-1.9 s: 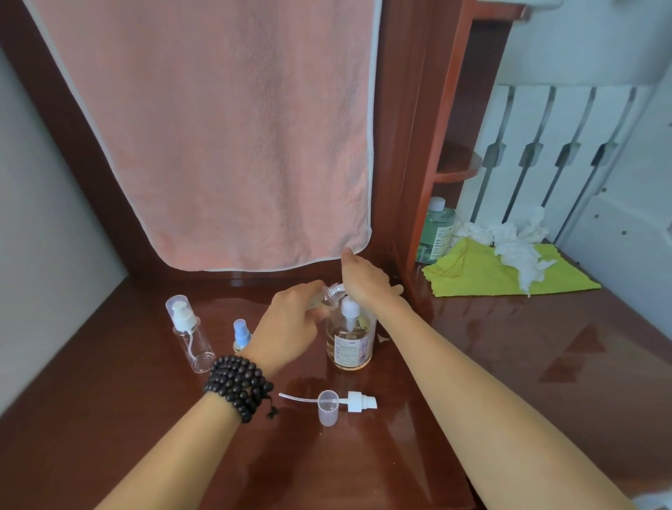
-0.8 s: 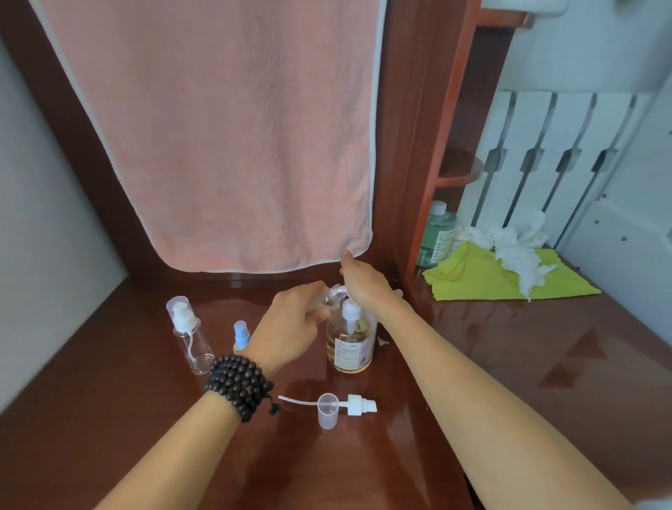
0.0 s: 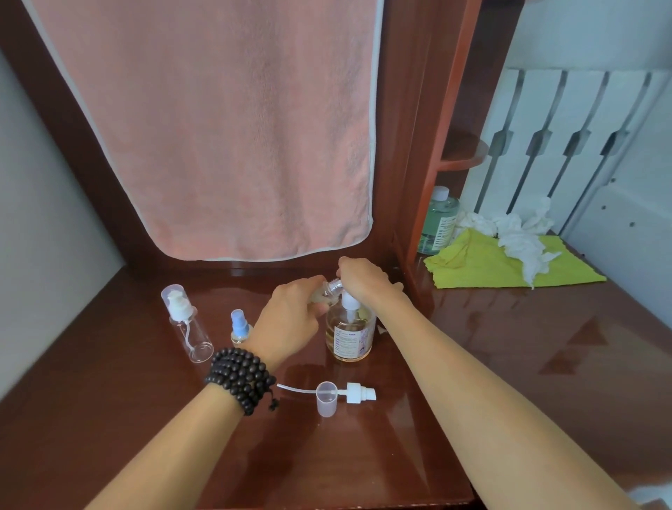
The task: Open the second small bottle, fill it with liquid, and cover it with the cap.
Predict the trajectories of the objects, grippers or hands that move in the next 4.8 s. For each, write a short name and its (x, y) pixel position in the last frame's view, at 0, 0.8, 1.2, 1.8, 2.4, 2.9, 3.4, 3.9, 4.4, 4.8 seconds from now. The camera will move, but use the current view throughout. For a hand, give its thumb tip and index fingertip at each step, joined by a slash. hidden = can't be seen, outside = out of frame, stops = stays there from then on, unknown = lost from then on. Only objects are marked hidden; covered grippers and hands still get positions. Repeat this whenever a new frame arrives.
small clear plastic bottle: (322, 294) (322, 289) (321, 293) (322, 292) (322, 292) (322, 292) (319, 287) (305, 298) (295, 328) (290, 354)
left hand: (321, 302)/(327, 291) (321, 298)/(326, 293) (321, 304)/(328, 297) (321, 301)/(327, 293) (321, 301)/(327, 298) (322, 302)/(326, 295) (321, 300)/(327, 287) (311, 293)/(310, 276) (308, 316)/(293, 295) (303, 346)/(289, 323)
right hand: (351, 265)/(345, 276) (349, 246)/(344, 269) (352, 255)/(346, 274) (351, 251)/(345, 272) (350, 249)/(343, 271) (354, 254)/(356, 269) (357, 239)/(349, 254) (354, 230)/(351, 258) (369, 338)/(349, 326) (353, 401)/(346, 382)

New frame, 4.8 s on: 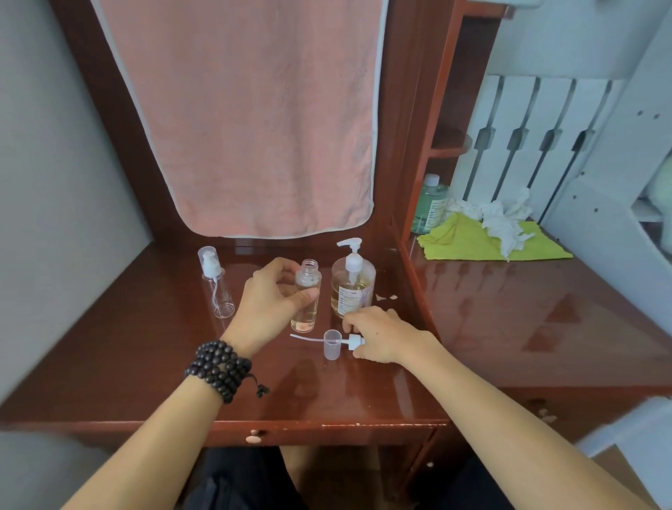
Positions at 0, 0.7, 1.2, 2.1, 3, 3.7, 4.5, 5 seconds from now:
small clear plastic bottle: (306, 298) (286, 273) (293, 275) (317, 277) (318, 278) (316, 269) (315, 276) (287, 301)
white pump head with tube: (354, 342) (375, 257) (375, 252) (343, 260) (340, 271) (346, 259) (342, 262) (300, 267)
left hand: (316, 291)/(305, 273) (298, 280)/(287, 264) (305, 285)/(295, 268) (337, 289)/(332, 268) (339, 292)/(334, 269) (340, 285)/(333, 260) (337, 287)/(333, 275) (304, 295)/(297, 274)
right hand: (354, 349)/(349, 334) (375, 260)/(371, 256) (376, 255)/(372, 252) (346, 269)/(341, 258) (334, 258)/(355, 272) (338, 262)/(347, 266) (335, 264)/(344, 269) (332, 356)/(317, 338)

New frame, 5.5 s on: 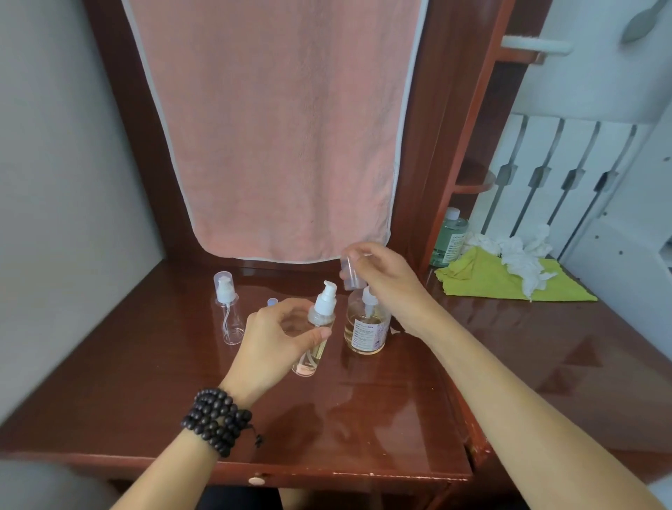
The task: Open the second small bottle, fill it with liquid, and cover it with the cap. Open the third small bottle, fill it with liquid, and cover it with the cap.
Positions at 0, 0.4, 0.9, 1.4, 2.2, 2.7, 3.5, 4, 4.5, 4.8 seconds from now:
small clear plastic bottle: (313, 345) (310, 340) (295, 328) (280, 327) (271, 310) stops
white pump head with tube: (327, 301) (321, 299) (300, 301) (283, 301) (274, 294) (269, 290) stops
clear plastic cap: (352, 272) (324, 287) (301, 286) (284, 288) (273, 285) (266, 283) stops
small clear plastic bottle: (230, 322) (230, 322) (230, 322) (227, 319) (247, 317) (325, 335) (299, 337) (323, 323) stops
white pump head with tube: (226, 291) (226, 291) (226, 291) (226, 292) (251, 272) (341, 297) (307, 298) (355, 313) stops
clear plastic cap: (224, 283) (224, 283) (224, 283) (225, 283) (252, 263) (365, 270) (343, 377) stops
left hand: (330, 331)/(324, 310) (322, 324)/(318, 303) (232, 294)/(230, 285) (244, 316)/(226, 290) (265, 301)/(257, 278) (339, 327)/(345, 311) (312, 326)/(307, 304) (345, 338)/(341, 311) stops
right hand: (349, 253)/(341, 255) (319, 287)/(327, 281) (300, 286)/(302, 277) (283, 288)/(286, 283) (295, 242)/(289, 254) (341, 271)/(347, 277) (332, 394)/(337, 366) (348, 304)/(356, 316) (360, 312)/(350, 307) (361, 317)/(349, 299)

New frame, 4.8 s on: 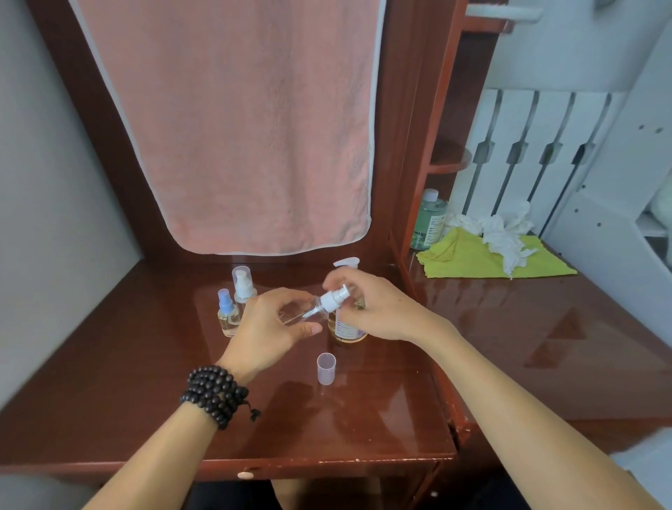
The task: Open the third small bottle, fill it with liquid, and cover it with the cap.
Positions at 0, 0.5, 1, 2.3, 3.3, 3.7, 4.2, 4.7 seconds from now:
small clear plastic bottle: (299, 312) (302, 310) (265, 310) (313, 281) (328, 273) stops
white pump head with tube: (333, 300) (340, 289) (370, 293) (351, 361) stops
left hand: (321, 325)/(316, 300) (321, 319)/(317, 295) (274, 299)/(265, 287) (323, 290)/(317, 270) (326, 280)/(330, 261) (328, 278)/(330, 256) (327, 279)/(330, 265) (327, 280)/(330, 268)
right hand: (338, 305)/(326, 288) (344, 299)/(328, 287) (372, 301)/(372, 291) (348, 238)/(347, 241) (347, 240)/(343, 250) (349, 238)/(346, 246) (352, 243)/(345, 252) (349, 244)/(343, 252)

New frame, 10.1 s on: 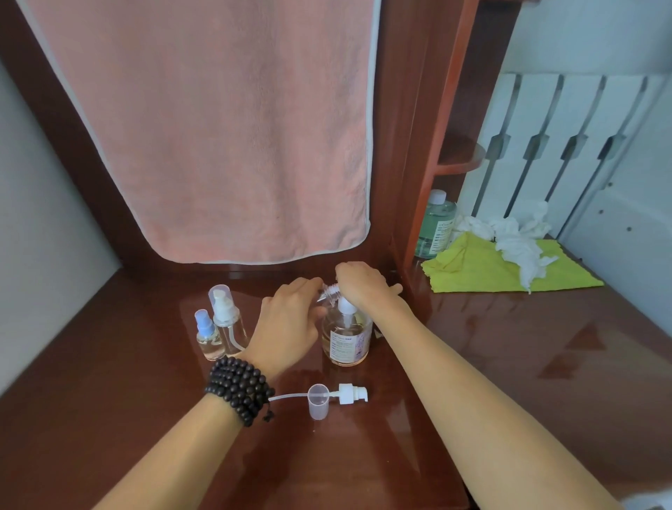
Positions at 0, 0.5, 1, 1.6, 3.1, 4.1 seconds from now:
right hand: (353, 277)/(343, 286) (356, 269)/(349, 274) (349, 264)/(344, 271) (354, 264)/(352, 266) (350, 260)/(344, 265) (344, 255)/(339, 269)

